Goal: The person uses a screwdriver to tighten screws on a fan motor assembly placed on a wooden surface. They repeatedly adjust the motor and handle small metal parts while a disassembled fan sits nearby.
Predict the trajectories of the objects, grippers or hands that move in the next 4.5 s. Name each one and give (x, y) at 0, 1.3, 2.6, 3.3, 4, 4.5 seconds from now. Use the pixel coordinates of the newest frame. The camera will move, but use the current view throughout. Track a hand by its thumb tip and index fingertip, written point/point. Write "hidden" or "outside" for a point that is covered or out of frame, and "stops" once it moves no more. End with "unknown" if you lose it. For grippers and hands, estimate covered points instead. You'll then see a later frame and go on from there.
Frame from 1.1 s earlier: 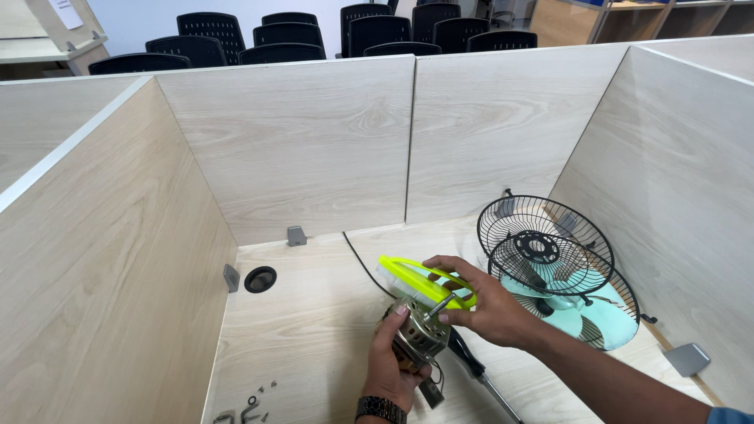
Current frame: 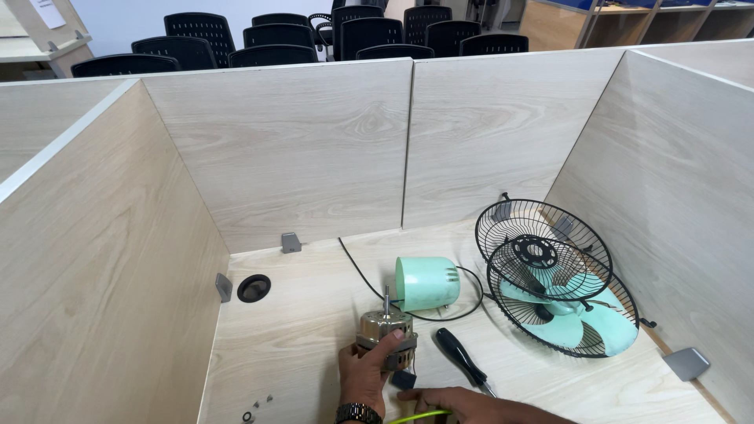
metal fan motor: (386, 338) (381, 367) (362, 349) stops
lime green plastic cover: (418, 416) (500, 357) (493, 353) stops
small black wired capacitor: (403, 379) (410, 350) (410, 350) (410, 350) (370, 355) (395, 343)
left hand: (397, 334)/(368, 338) (393, 390)/(356, 349) (367, 325)/(363, 334) (357, 306)/(354, 329) (358, 311)/(363, 330) (364, 313)/(364, 337)
right hand: outside/(401, 398) (501, 387)/(515, 349) (415, 393)/(411, 365) (429, 402)/(418, 376) (402, 376)/(416, 345) (412, 369)/(418, 361)

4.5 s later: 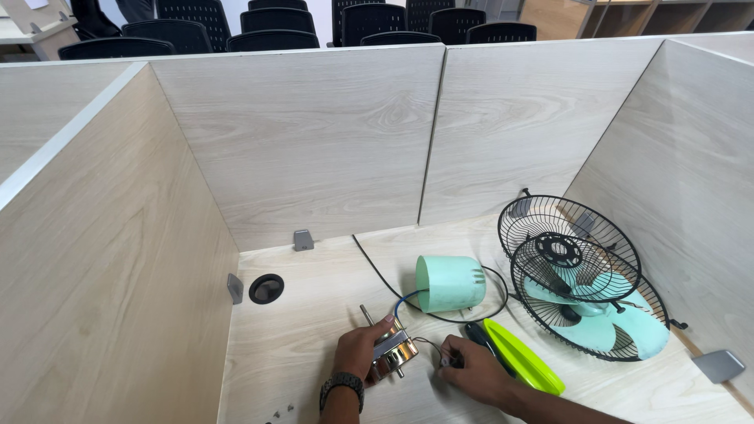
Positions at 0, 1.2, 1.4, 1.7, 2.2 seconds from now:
metal fan motor: (390, 350) (393, 335) (399, 338) stops
small black wired capacitor: (454, 360) (472, 360) (480, 349) (490, 337) (472, 342)
left hand: (389, 316)/(389, 341) (397, 356)/(375, 312) (403, 351)/(376, 312) (411, 342)/(380, 314) (412, 337)/(381, 309)
right hand: (440, 375)/(447, 366) (457, 365)/(450, 362) (463, 359)/(456, 350) (461, 360)/(458, 343) (444, 376)/(448, 341)

